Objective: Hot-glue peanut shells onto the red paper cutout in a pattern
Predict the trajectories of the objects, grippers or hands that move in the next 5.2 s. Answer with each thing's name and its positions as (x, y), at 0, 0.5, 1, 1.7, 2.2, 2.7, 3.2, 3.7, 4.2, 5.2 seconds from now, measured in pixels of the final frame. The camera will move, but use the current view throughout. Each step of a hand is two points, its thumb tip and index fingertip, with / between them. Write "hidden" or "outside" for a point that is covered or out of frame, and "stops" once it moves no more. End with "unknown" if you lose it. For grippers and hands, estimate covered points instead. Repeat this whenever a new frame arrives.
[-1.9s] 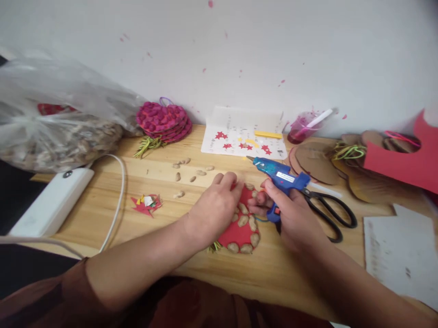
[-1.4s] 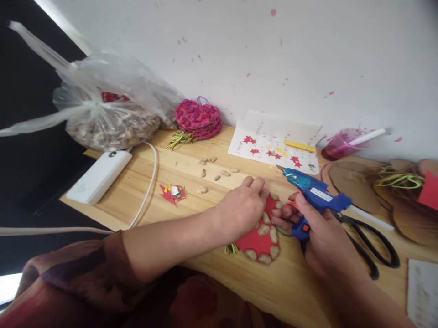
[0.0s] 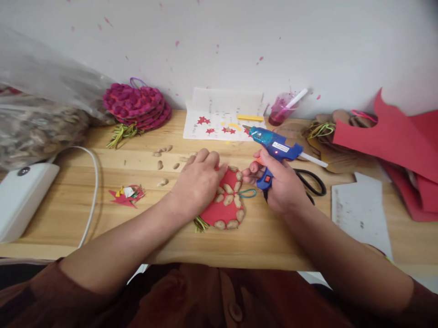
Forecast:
blue hot glue gun: (275, 146) (275, 146) (269, 150) (266, 151) (269, 151) (278, 145) (273, 146) (270, 148) (267, 149) (271, 147)
left hand: (219, 174)/(223, 172) (216, 173)/(224, 172) (216, 167)/(223, 166) (224, 168)/(227, 170) (216, 167)/(227, 161) (230, 188)/(235, 175) (233, 187)/(235, 178) (232, 188)/(233, 183) (232, 186)/(232, 183) (195, 159)/(210, 153)
right hand: (259, 149)/(258, 157) (260, 149)/(257, 156) (255, 152)/(252, 159) (249, 155)/(249, 164) (254, 154)/(252, 162) (260, 148)/(260, 155) (257, 149)/(257, 156) (251, 151)/(253, 159) stops

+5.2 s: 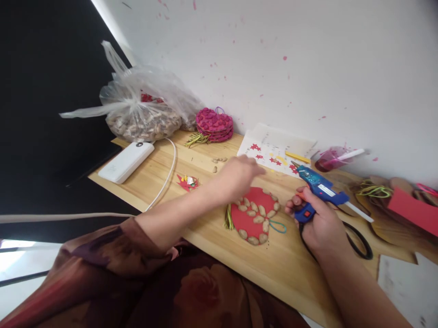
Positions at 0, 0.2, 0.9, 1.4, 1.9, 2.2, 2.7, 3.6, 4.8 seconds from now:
blue hot glue gun: (321, 188) (322, 189) (319, 189) (319, 189) (320, 189) (317, 187) (316, 187) (309, 188) (310, 188)
left hand: (250, 175)/(260, 174) (220, 153)/(228, 154) (214, 182)/(218, 170) (226, 164)/(225, 163) (246, 160)/(237, 165) (243, 159)/(240, 162) (240, 157)/(238, 162) (241, 166)/(242, 166) (242, 166)/(247, 170)
right hand: (301, 187)/(299, 191) (301, 188)/(300, 192) (298, 189)/(299, 193) (298, 190)/(298, 192) (300, 188)/(301, 192) (297, 188)/(297, 191) (296, 187)/(297, 190) (290, 191)/(290, 191) (290, 191)/(290, 193)

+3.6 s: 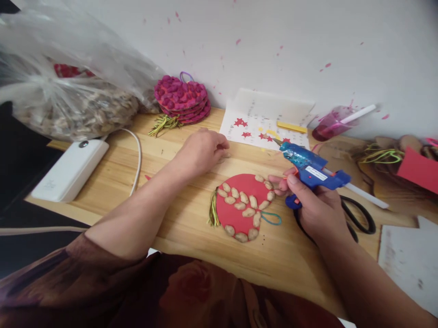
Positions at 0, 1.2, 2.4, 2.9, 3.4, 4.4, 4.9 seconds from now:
blue hot glue gun: (310, 169) (311, 170) hidden hidden (310, 170) (328, 171) (339, 174)
peanut shell half: hidden hidden hidden hidden hidden (209, 170) (221, 164)
left hand: (225, 151)/(226, 150) (225, 151)/(233, 154) (217, 142)/(225, 144) (194, 165)/(200, 166) (199, 163)/(195, 167) (201, 164)/(198, 166) (217, 166)/(216, 164)

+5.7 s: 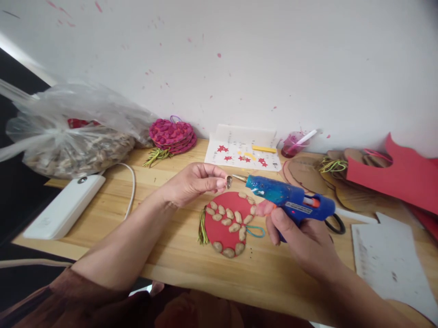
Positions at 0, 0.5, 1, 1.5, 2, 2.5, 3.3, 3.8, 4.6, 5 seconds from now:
blue hot glue gun: (291, 200) (287, 201) (285, 201) (288, 200) (288, 200) (288, 201) (293, 202) (283, 206) stops
right hand: (272, 210)/(267, 220) (267, 209)/(275, 234) (267, 209)/(273, 231) (268, 208)/(275, 231) (267, 207)/(275, 234) (267, 207)/(277, 235) (270, 209)/(266, 215) (265, 213)/(274, 238) stops

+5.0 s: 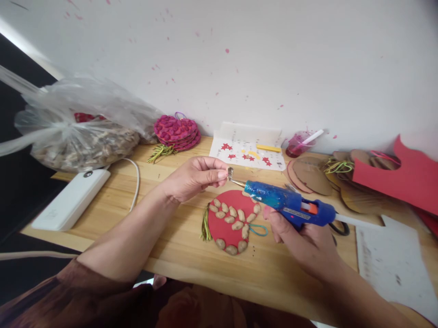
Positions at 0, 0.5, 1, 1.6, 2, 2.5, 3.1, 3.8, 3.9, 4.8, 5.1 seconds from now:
blue hot glue gun: (289, 205) (290, 205) (289, 204) (286, 184) (279, 184) (278, 184) stops
peanut shell half: (230, 172) (229, 172) (230, 173) (235, 187) (238, 191) stops
left hand: (231, 175)/(227, 174) (230, 175)/(226, 175) (231, 175)/(227, 174) (235, 189)/(233, 186) (234, 191)/(233, 193) (234, 192)/(230, 195) (232, 189)/(236, 186) (234, 188)/(236, 191) (234, 188)/(236, 191) (231, 186)/(235, 188) (230, 185)/(234, 188)
right hand: (270, 211)/(278, 234) (270, 212)/(278, 231) (270, 211)/(279, 232) (274, 186)/(268, 197) (264, 186)/(263, 197) (264, 186)/(262, 195) stops

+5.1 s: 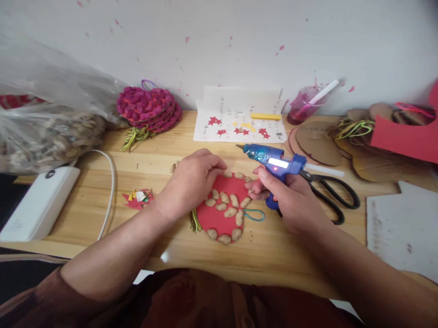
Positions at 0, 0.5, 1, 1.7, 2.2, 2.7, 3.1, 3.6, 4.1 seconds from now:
blue hot glue gun: (274, 161) (273, 162) (271, 161) (272, 161) (272, 160) (278, 158) (281, 157) stops
peanut shell half: (227, 173) (228, 175) (226, 174) (226, 174) (217, 180) stops
left hand: (219, 167)/(225, 170) (225, 172)/(230, 174) (224, 172)/(230, 175) (227, 172)/(230, 175) (192, 128)/(192, 142) (188, 139)/(191, 147) (201, 147)/(196, 158) (203, 147)/(194, 160) (191, 140)/(188, 147)
right hand: (255, 167)/(257, 179) (255, 168)/(256, 178) (254, 169)/(254, 178) (251, 169)/(256, 175) (255, 170)/(257, 173) (259, 167)/(259, 170) (261, 165)/(262, 168) stops

